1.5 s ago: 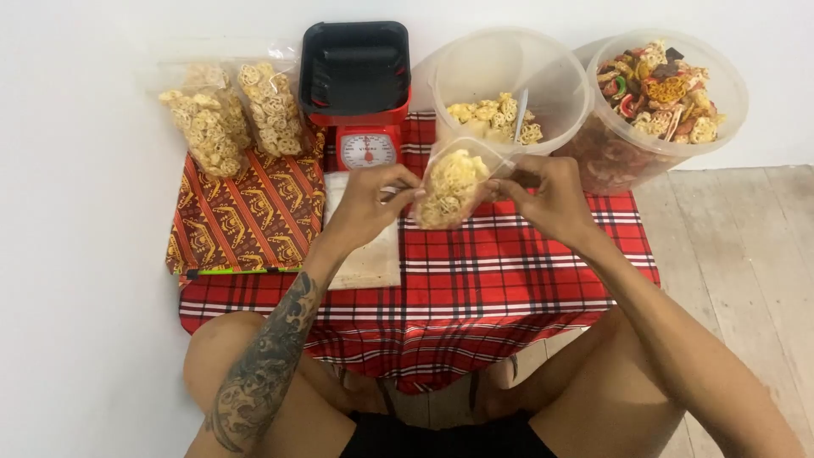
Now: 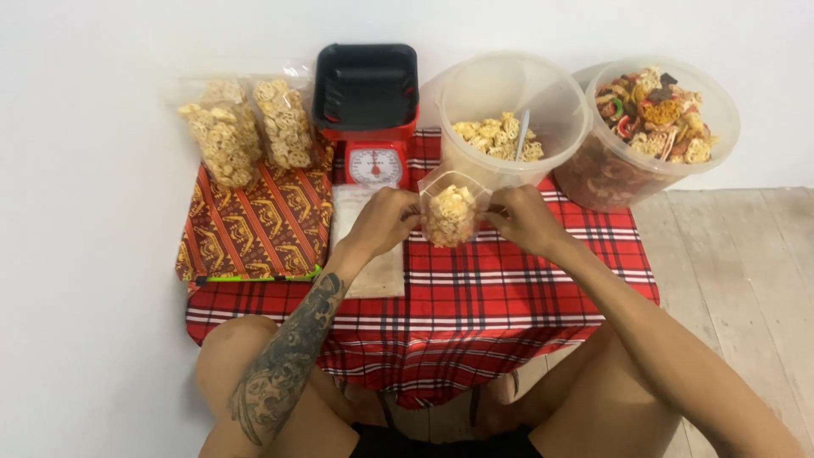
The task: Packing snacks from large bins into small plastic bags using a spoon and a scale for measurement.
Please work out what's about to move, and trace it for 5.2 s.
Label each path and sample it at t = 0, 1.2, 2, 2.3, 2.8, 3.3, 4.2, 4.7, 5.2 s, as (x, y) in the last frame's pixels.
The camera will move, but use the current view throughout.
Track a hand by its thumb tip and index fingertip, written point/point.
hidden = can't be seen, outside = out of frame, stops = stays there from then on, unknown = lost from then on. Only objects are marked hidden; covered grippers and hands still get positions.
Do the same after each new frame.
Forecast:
clear zip bag of yellow snacks: (450, 212) (376, 62) (378, 63) (381, 61) (423, 100) (443, 204) (443, 222) stops
left hand: (421, 221)/(420, 219) (339, 60)/(345, 62) (342, 62)/(345, 57) (343, 57)/(350, 54) (380, 119)/(380, 110) (409, 208)/(407, 209) (443, 211)/(452, 184) (451, 220)/(452, 186) (446, 221)/(445, 188)
right hand: (484, 219)/(482, 215) (412, 64)/(407, 60) (410, 68)/(407, 60) (416, 59)/(411, 60) (463, 108)/(462, 107) (474, 208)/(472, 204) (462, 211)/(461, 192) (461, 200)/(460, 197) (464, 220)/(462, 196)

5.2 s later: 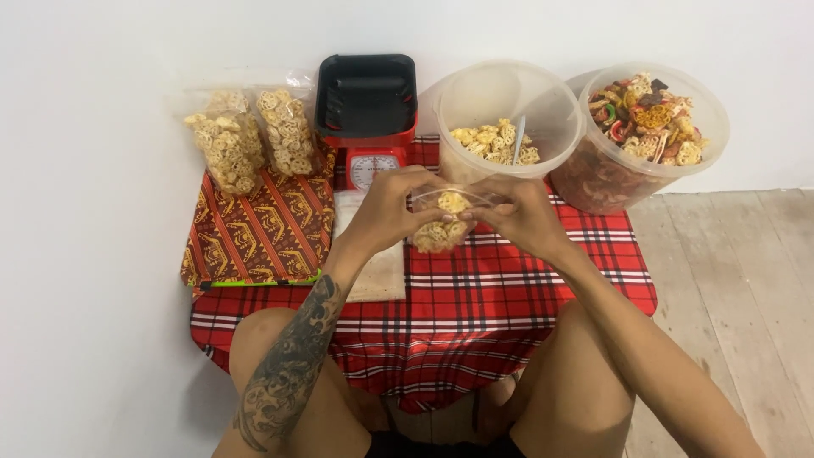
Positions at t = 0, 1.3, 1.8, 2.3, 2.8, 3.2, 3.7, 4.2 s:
left hand: (449, 219)/(447, 187) (438, 220)/(446, 191) (408, 209)/(415, 195) (421, 193)/(423, 185) (447, 217)/(453, 191) (447, 211)/(455, 196) (447, 205)/(452, 204) (445, 208)/(444, 208)
right hand: (466, 219)/(464, 195) (477, 204)/(469, 197) (483, 216)/(482, 187) (487, 189)/(485, 182) (468, 214)/(464, 194) (467, 208)/(465, 200) (466, 215)/(462, 201) (460, 214)/(459, 206)

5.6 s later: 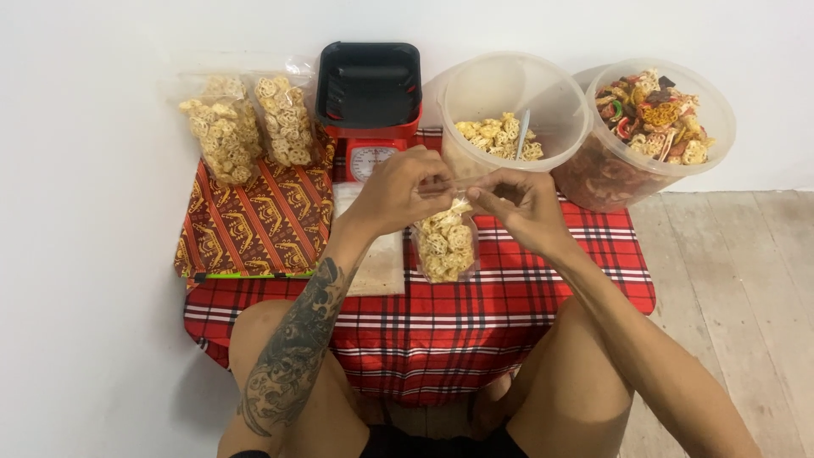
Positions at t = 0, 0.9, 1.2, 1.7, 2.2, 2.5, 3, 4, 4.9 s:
clear zip bag of yellow snacks: (445, 239) (444, 235) (448, 227) (449, 220) (443, 217) (445, 221) (441, 216) (390, 219) (414, 206)
left hand: (457, 199)/(443, 190) (451, 196)/(442, 190) (454, 191)/(450, 186) (457, 186)/(445, 187) (451, 188)/(439, 185) (448, 185)/(443, 185) (451, 195)/(439, 183) (391, 192)/(379, 188) (429, 167)/(420, 175)
right hand: (467, 195)/(463, 187) (469, 195)/(468, 190) (465, 193)/(464, 188) (464, 190)/(464, 182) (462, 190)/(461, 183) (462, 187)/(461, 182) (468, 191)/(465, 182) (412, 194)/(412, 186) (437, 178)/(440, 171)

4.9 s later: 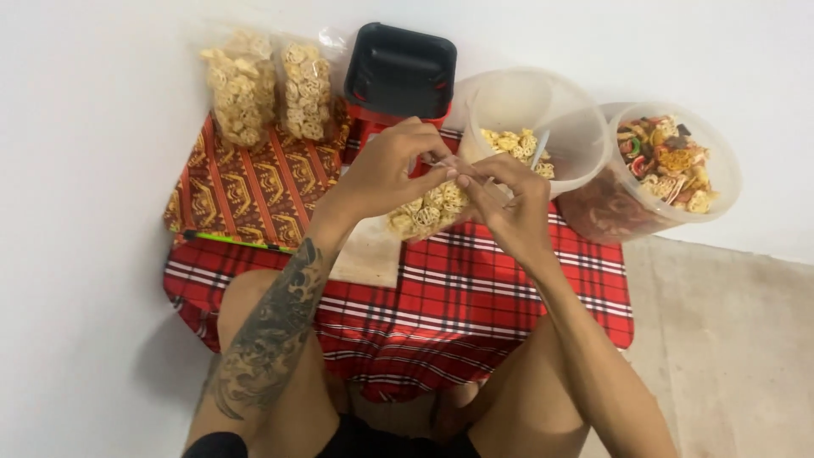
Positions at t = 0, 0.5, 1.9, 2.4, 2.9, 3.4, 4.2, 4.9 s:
clear zip bag of yellow snacks: (430, 206) (455, 202) (459, 205) (467, 171) (472, 173) (471, 194) (465, 199) (477, 158)
left hand: (452, 169)/(442, 176) (467, 168)/(465, 164) (473, 155)/(459, 166) (482, 154)/(462, 165) (499, 161)/(466, 149) (484, 152)/(483, 152) (468, 143)/(472, 173) (493, 189)/(474, 128)
right hand: (457, 181)/(461, 175) (474, 175)/(475, 168) (538, 149)/(518, 142) (432, 204)/(474, 141) (491, 195)/(489, 145) (510, 154)/(500, 162) (546, 155)/(508, 174) (449, 213)/(471, 186)

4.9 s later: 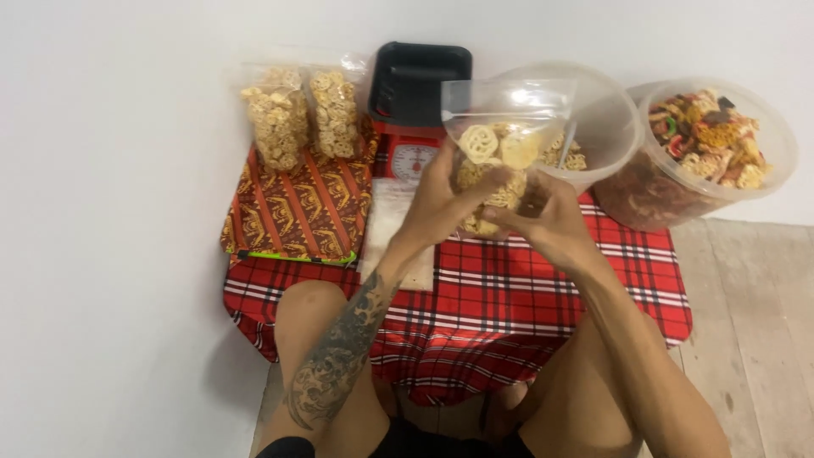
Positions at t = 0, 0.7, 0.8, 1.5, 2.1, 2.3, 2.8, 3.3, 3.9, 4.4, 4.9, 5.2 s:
clear zip bag of yellow snacks: (496, 159) (525, 161) (519, 160) (443, 104) (254, 107) (275, 116) (295, 119) (303, 125) stops
empty clear zip bag: (389, 226) (389, 226) (389, 226) (389, 226) (389, 226) (389, 226) (389, 226) (389, 226) (388, 229) (399, 222) (408, 195) (426, 200)
left hand: (516, 188)/(493, 129) (511, 196)/(495, 146) (510, 190)/(495, 146) (466, 152)/(452, 97) (284, 139)/(273, 117) (291, 150)/(282, 144) (317, 203)/(300, 184) (321, 162)/(322, 174) (366, 192)/(377, 167) (395, 177)/(388, 203) (408, 192)/(411, 197) (430, 205)/(427, 202)
right hand: (474, 215)/(494, 187) (486, 220)/(503, 183) (484, 225)/(511, 161) (460, 162)/(493, 124) (290, 144)/(314, 116) (308, 154)/(324, 128) (317, 155)/(340, 127) (368, 187)/(357, 181) (421, 200)/(431, 202) (444, 203)/(446, 205) (419, 251)/(426, 223) (438, 189)/(441, 204)

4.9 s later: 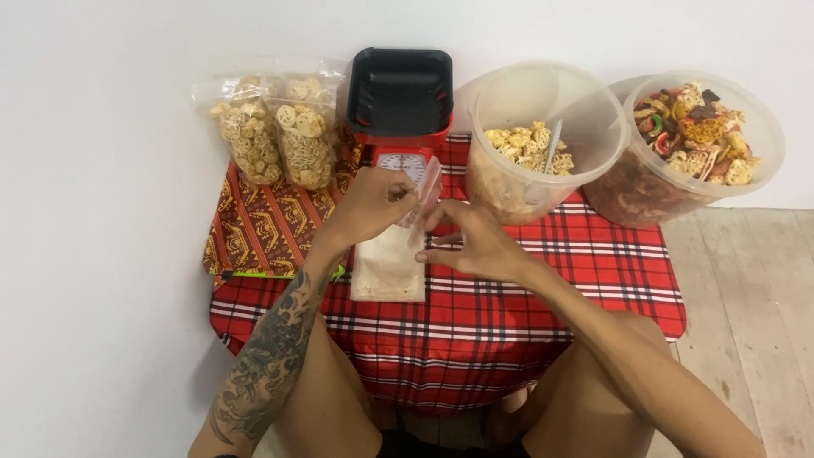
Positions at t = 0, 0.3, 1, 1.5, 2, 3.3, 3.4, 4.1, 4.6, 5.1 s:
empty clear zip bag: (417, 204) (435, 206) (428, 196) (435, 196) (435, 206) (447, 220) (448, 221) (449, 210) (457, 209) (465, 201)
left hand: (412, 197)/(415, 202) (435, 209)/(432, 206) (457, 207)/(454, 210) (459, 228)/(437, 225) (456, 229)/(439, 220) (470, 268)/(479, 161) (467, 269)/(479, 164) (469, 244)/(474, 150) (413, 241)/(425, 166) (501, 264)/(471, 147)
right hand: (427, 256)/(431, 228) (443, 194)/(446, 208) (465, 189)/(459, 203) (452, 208)/(444, 213) (459, 221)/(446, 213) (476, 228)/(474, 195) (476, 234)/(475, 193) (470, 219)/(481, 207) (499, 228)/(513, 198) (489, 218)/(500, 188)

